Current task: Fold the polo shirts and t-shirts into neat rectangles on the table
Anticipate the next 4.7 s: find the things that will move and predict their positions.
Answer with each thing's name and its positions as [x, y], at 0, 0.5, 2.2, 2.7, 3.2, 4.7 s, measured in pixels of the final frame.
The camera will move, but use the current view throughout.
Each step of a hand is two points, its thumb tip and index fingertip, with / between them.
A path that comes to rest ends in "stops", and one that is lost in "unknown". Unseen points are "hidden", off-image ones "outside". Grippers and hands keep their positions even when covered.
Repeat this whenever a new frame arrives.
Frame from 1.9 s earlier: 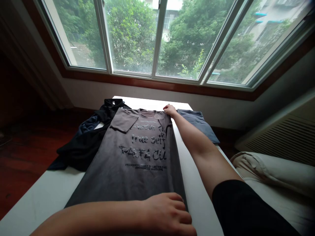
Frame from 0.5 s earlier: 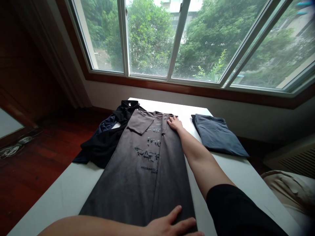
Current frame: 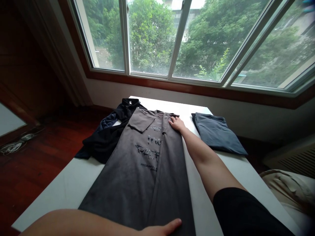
gray printed t-shirt: [148, 164] [146, 161] [146, 168] [152, 172] [156, 170] [160, 172]

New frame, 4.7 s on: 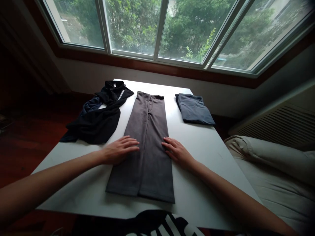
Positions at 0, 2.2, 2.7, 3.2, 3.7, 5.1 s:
left hand: [127, 157]/[141, 153] [134, 112]/[129, 107] [135, 118]/[136, 113] [143, 123]/[140, 116] [133, 118]/[134, 113] [137, 118]/[136, 111]
right hand: [168, 152]/[162, 145] [165, 113]/[167, 110] [151, 130]/[152, 121] [157, 125]/[158, 119] [165, 119]/[163, 115] [164, 117]/[163, 111]

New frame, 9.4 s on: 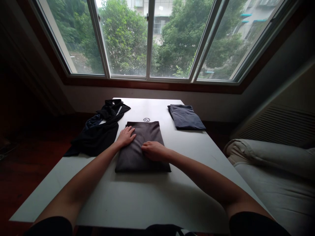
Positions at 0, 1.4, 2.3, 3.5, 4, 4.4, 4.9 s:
left hand: [136, 135]/[135, 129] [140, 145]/[140, 135] [142, 138]/[141, 132] [142, 137]/[142, 129] [140, 131]/[140, 126] [133, 130]/[131, 125] [140, 176]/[146, 156]
right hand: [145, 153]/[144, 153] [146, 139]/[145, 133] [146, 147]/[145, 138] [143, 136]/[144, 129] [145, 132]/[146, 125] [153, 131]/[155, 125] [147, 172]/[145, 155]

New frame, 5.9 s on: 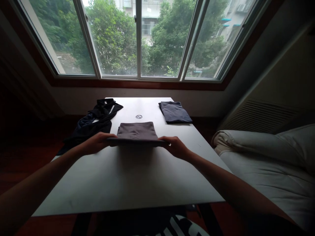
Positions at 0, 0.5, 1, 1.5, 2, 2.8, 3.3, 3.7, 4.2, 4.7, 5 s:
gray printed t-shirt: [137, 134] [173, 142] [185, 75] [175, 108] stops
black polo shirt: [93, 128] [93, 128] [93, 128] [93, 128] [99, 126] [151, 153] [151, 151] [150, 150] [151, 151] [153, 151] [153, 148]
navy blue shirt: [85, 121] [85, 121] [85, 121] [85, 121] [85, 121] [85, 121] [85, 121] [86, 124] [99, 125] [94, 145] [88, 154]
left hand: [115, 143]/[120, 143] [137, 76]/[141, 84] unknown

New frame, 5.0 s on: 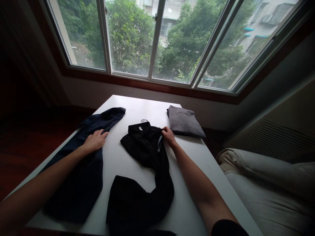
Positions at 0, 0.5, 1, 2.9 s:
black polo shirt: [157, 167] [161, 169] [147, 157] [145, 170]
navy blue shirt: [84, 164] [84, 155] stops
left hand: [105, 141]/[109, 134] [135, 144]/[140, 139] [122, 125]/[122, 121] [138, 130]/[138, 129]
right hand: [162, 132]/[162, 133] [175, 128]/[176, 129] unknown

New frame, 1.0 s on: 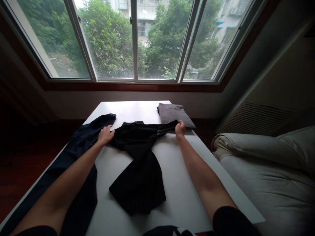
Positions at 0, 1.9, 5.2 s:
black polo shirt: [142, 157] [138, 169] [141, 163]
left hand: [113, 131]/[112, 127] [127, 133]/[128, 132] [79, 83]/[79, 82]

